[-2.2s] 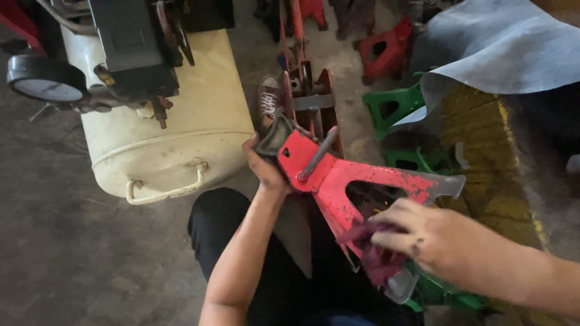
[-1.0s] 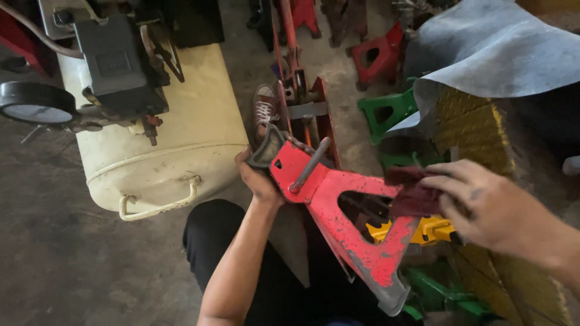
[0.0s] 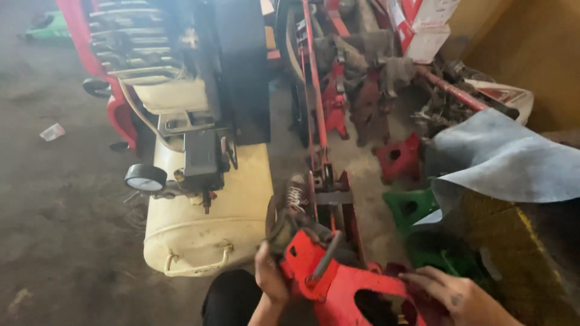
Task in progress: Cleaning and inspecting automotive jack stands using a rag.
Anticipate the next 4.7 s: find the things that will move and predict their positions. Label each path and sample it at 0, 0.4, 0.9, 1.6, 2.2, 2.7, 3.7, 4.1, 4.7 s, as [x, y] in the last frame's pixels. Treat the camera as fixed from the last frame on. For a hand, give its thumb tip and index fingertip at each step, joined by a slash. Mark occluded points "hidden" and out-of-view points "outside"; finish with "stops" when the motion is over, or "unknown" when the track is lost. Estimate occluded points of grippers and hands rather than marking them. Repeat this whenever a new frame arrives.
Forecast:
red jack stand with chipped paint: [343, 288] [348, 290] [339, 303] [330, 295] [332, 296] [343, 290] [349, 291] [355, 292] [357, 294]
maroon rag: [419, 294] [416, 297] [399, 308] [289, 227] [294, 222] [337, 274] [342, 270] [334, 272] [350, 277]
left hand: [270, 244]/[287, 228] [303, 223]/[307, 218] [285, 203]/[309, 213] [275, 206]/[297, 201] [287, 212]/[297, 206] [290, 202]/[310, 205] [297, 209]/[325, 208] [303, 212]/[323, 213] [321, 219]/[322, 209]
right hand: [430, 307]/[405, 270] [417, 306]/[403, 287] outside/[396, 296] [318, 238]/[295, 226] [328, 242]/[300, 225] [359, 296]/[347, 281] [362, 289]/[339, 274] [361, 283]/[335, 273] [377, 294]/[347, 285]

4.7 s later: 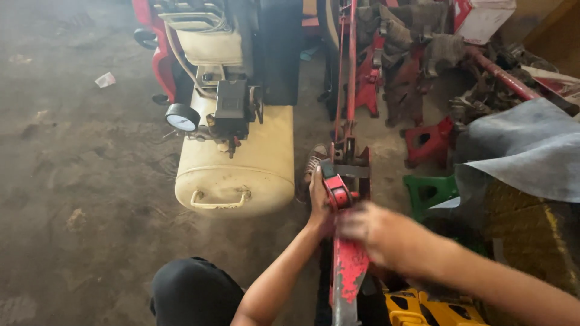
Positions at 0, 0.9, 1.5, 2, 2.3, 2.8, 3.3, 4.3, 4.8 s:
red jack stand with chipped paint: [352, 249] [348, 248] [352, 241] [351, 246] [352, 242] [350, 238] [346, 240] [337, 239] [339, 236]
maroon rag: [344, 226] [332, 242] [392, 270] [349, 224] [343, 217] [392, 246] [420, 279] [412, 285] [362, 256]
left hand: [329, 177]/[332, 170] [315, 173]/[330, 176] [317, 174]/[327, 173] [317, 179]/[328, 173] [320, 176]/[328, 174] [328, 179]/[329, 173] [322, 180]/[327, 176] [306, 172]/[322, 174] [322, 174]/[325, 169]
right hand: [367, 245]/[340, 233] [360, 261]/[338, 246] [429, 300]/[407, 280] [359, 232]/[336, 227] [352, 225]/[337, 216] [398, 258]/[386, 237] [433, 292]/[413, 275] [410, 287]/[401, 270] [393, 266]/[371, 253]

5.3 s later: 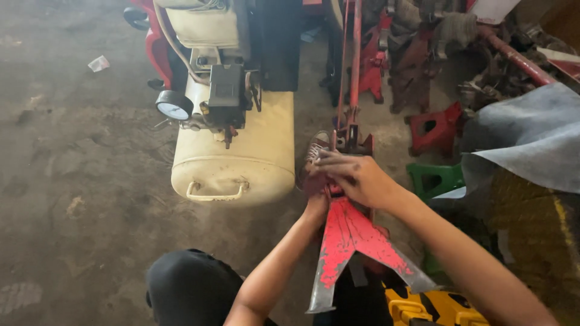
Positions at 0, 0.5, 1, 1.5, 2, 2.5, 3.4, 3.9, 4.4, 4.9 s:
red jack stand with chipped paint: [348, 232] [356, 237] [361, 239] [359, 236] [362, 245] [352, 236] [351, 230] [326, 234] [342, 236] [347, 229]
maroon rag: [317, 181] [330, 177] [339, 153] [335, 189] [343, 204] [355, 244] [331, 271] [361, 275] [408, 290] [380, 290]
left hand: [329, 179]/[337, 174] [332, 188]/[330, 160] [332, 191]/[323, 162] [335, 182]/[327, 159] [337, 176]/[338, 164] [330, 180]/[337, 168] [313, 167]/[335, 174] [320, 167]/[318, 167] [345, 181]/[317, 156] [344, 175]/[321, 151]
right hand: [339, 181]/[318, 170] [339, 184]/[333, 175] [335, 154]/[332, 146] [335, 189]/[325, 175] [369, 229]/[349, 223] [402, 283]/[368, 280] [357, 300]/[337, 287] [383, 291]/[375, 275] [419, 288]/[409, 279] [388, 304]/[370, 295]

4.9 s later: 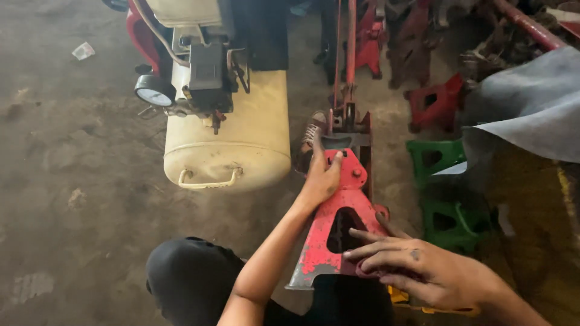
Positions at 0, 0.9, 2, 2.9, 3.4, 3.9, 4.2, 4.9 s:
maroon rag: [376, 268] [343, 192] [312, 275] [395, 168] [338, 144] [342, 137] [368, 134] [347, 154]
left hand: [340, 153]/[316, 129] [330, 143]/[325, 130] [323, 141]/[334, 131] [325, 142]/[329, 129] [323, 143]/[339, 136] [333, 160]/[329, 139] [335, 154]/[330, 134] [317, 140]/[330, 129]
right hand: [384, 281]/[367, 273] [363, 214]/[339, 191] [346, 287]/[312, 294] [399, 168]/[388, 156] [334, 149]/[327, 138] [337, 142]/[331, 133] [359, 139]/[358, 131] [349, 162]/[340, 152]

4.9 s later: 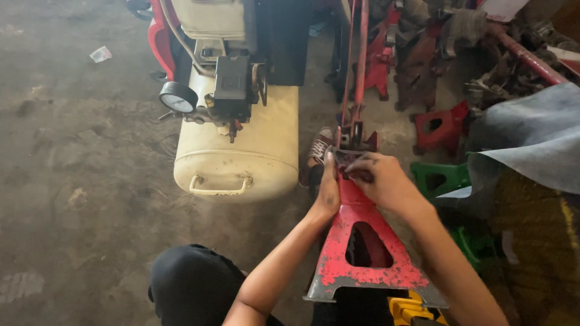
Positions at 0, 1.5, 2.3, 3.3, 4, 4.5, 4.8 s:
red jack stand with chipped paint: [361, 222] [357, 224] [339, 228] [333, 231] [377, 288] [474, 229] [454, 195]
maroon rag: [358, 170] [410, 268] [454, 311] hidden hidden hidden hidden
left hand: [328, 154]/[341, 144] [337, 155]/[338, 143] [333, 161]/[322, 147] [345, 170]/[323, 144] [450, 269]/[452, 190] [380, 165]/[377, 144] [379, 184]/[371, 165]
right hand: [359, 178]/[351, 168] [434, 279]/[399, 249] [474, 316]/[455, 308] [361, 223]/[354, 223] [403, 267]/[386, 243] [495, 233]/[496, 215] [460, 195]/[484, 198]

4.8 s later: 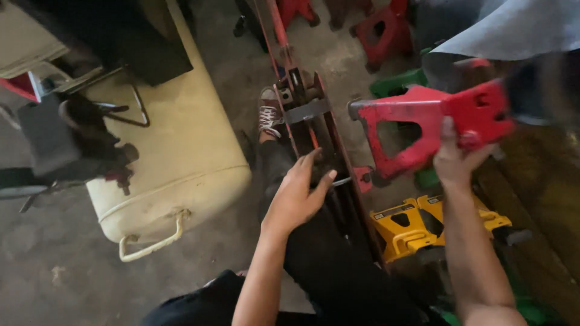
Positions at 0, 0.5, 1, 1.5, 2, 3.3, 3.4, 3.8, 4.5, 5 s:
red jack stand with chipped paint: [444, 122] [377, 110] [354, 104] [352, 116] [346, 121] [348, 127] stops
maroon rag: hidden hidden hidden hidden hidden [455, 138] [453, 140] [460, 140] [504, 152] [538, 144]
dark ratchet post of green jack stand: [497, 151] [497, 151] [497, 151] [497, 151] [497, 151] [457, 149] [454, 150] [458, 148] [476, 160] [488, 158]
left hand: [331, 174]/[317, 149] [325, 162]/[317, 143] [315, 168]/[309, 148] [314, 167]/[308, 148] [312, 153]/[307, 140] [401, 164]/[399, 159] [415, 160]/[404, 155] [436, 153]/[429, 146] [424, 155]/[412, 151] [418, 150]/[413, 151]
right hand: [449, 123]/[481, 113] [378, 108]/[402, 92] [351, 104]/[367, 96] [351, 117]/[371, 110] [352, 135]/[370, 124] [440, 139]/[460, 146] [438, 141]/[456, 150] [442, 140]/[458, 141] [479, 158]/[502, 169] [508, 149]/[538, 159]

